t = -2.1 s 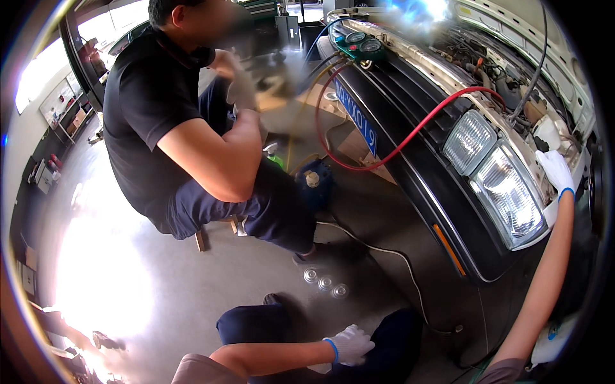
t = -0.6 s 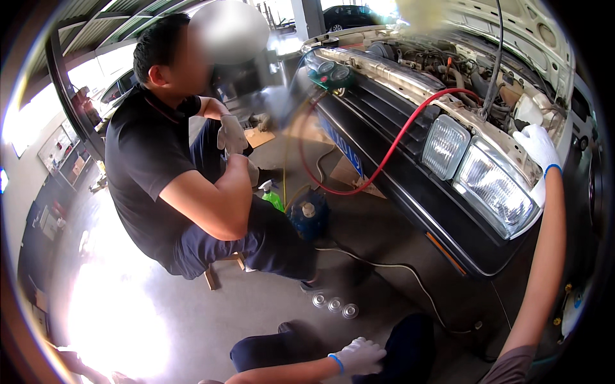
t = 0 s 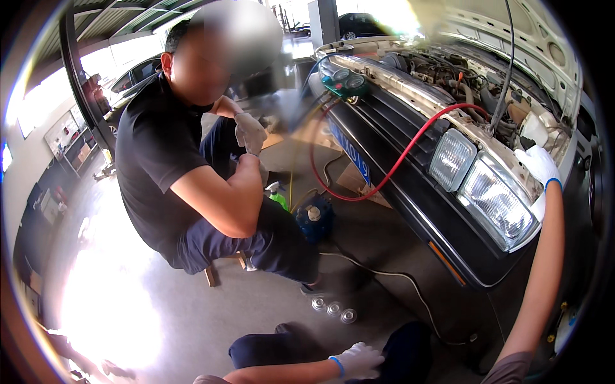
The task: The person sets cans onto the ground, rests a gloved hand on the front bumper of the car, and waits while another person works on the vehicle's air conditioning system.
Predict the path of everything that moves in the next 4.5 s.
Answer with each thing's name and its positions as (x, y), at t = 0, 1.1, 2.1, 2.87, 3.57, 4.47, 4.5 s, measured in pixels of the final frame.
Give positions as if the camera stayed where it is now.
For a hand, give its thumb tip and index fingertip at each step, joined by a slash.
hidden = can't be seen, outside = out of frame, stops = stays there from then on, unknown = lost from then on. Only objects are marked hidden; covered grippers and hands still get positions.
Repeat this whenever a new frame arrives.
left hand: (372, 380)/(373, 366) (370, 381)/(371, 367) (371, 379)/(372, 365) (334, 316)/(326, 296) (334, 316)/(332, 301) (333, 324)/(326, 307) (332, 325)/(327, 307)
right hand: (518, 152)/(532, 163) (524, 141)/(530, 144) (520, 143)/(524, 142) (513, 155)/(515, 141) unknown

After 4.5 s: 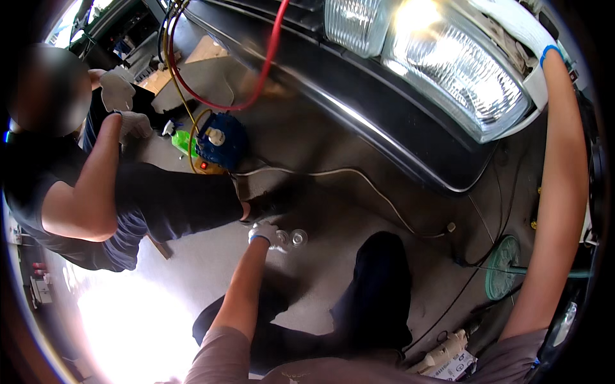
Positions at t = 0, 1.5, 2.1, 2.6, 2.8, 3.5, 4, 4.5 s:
small silver can: (263, 233) (266, 255) stops
small silver can: (282, 237) (280, 241) hidden hidden hidden hidden hidden (268, 251)
left hand: (286, 252)/(275, 231) (286, 248)/(283, 227) (305, 282)/(300, 250) (300, 289)/(294, 258) (301, 288)/(296, 257) (301, 282)/(297, 254) (302, 281)/(299, 251) (305, 290)/(303, 259)
right hand: outside/(480, 3) (461, 5)/(477, 17) outside/(477, 14) (470, 5)/(483, 20) (471, 7)/(486, 22) (466, 3)/(490, 21) (472, 3)/(483, 15) (467, 8)/(487, 25)

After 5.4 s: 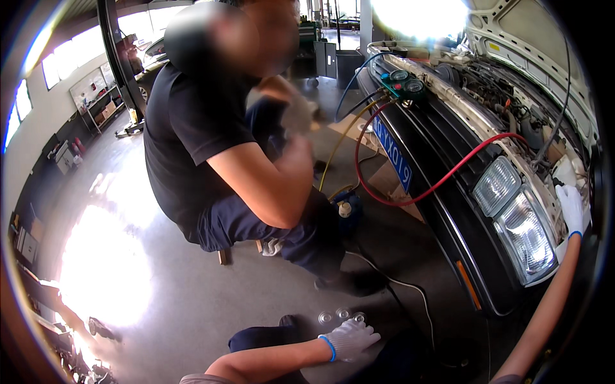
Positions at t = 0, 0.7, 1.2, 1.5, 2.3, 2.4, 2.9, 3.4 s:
right hand: (563, 186)/(567, 196) (558, 189)/(563, 199) (558, 189)/(564, 198) (557, 189)/(563, 198) (557, 187)/(560, 193) (558, 188)/(560, 192) (561, 193)/(559, 187) (554, 194)/(559, 206)

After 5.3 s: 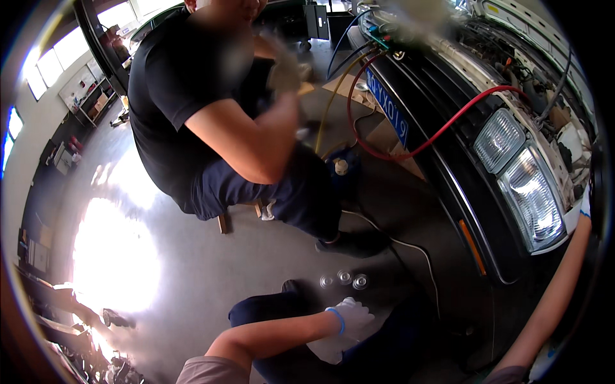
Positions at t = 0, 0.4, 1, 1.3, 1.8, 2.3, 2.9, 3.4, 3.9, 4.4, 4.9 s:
left hand: (359, 331)/(365, 318) (367, 322)/(374, 309) (367, 325)/(374, 307) (365, 327)/(375, 307) (367, 326)/(374, 309) (369, 324)/(372, 311) (369, 326)/(372, 313) (366, 330)/(373, 313) (366, 322)/(370, 310) (366, 330)/(372, 311) (364, 327)/(372, 310)

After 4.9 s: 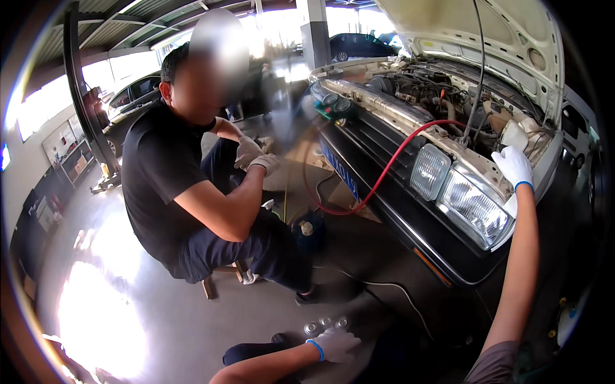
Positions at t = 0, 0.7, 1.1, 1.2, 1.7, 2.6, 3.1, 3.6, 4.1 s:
left hand: (350, 358)/(355, 343) (353, 356)/(356, 342) (358, 354)/(361, 341) (360, 353)/(361, 342) (359, 364)/(362, 355) (366, 370)/(368, 362) (359, 366)/(361, 356) (373, 353)/(368, 348) (371, 355)/(370, 350)

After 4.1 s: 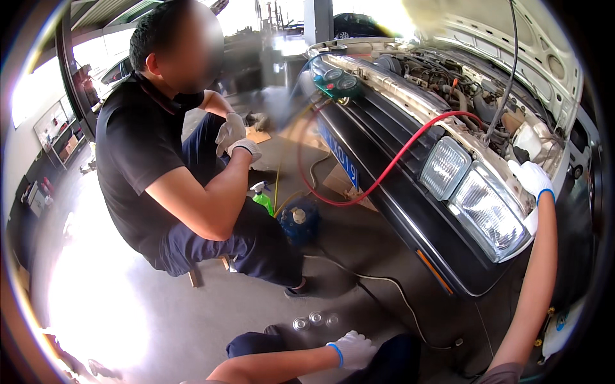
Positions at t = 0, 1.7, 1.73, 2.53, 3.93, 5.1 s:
left hand: (364, 359)/(362, 353) (353, 362)/(354, 350) (353, 361)/(354, 350) (354, 358)/(361, 341) (369, 370)/(368, 363) (368, 370)/(366, 365)

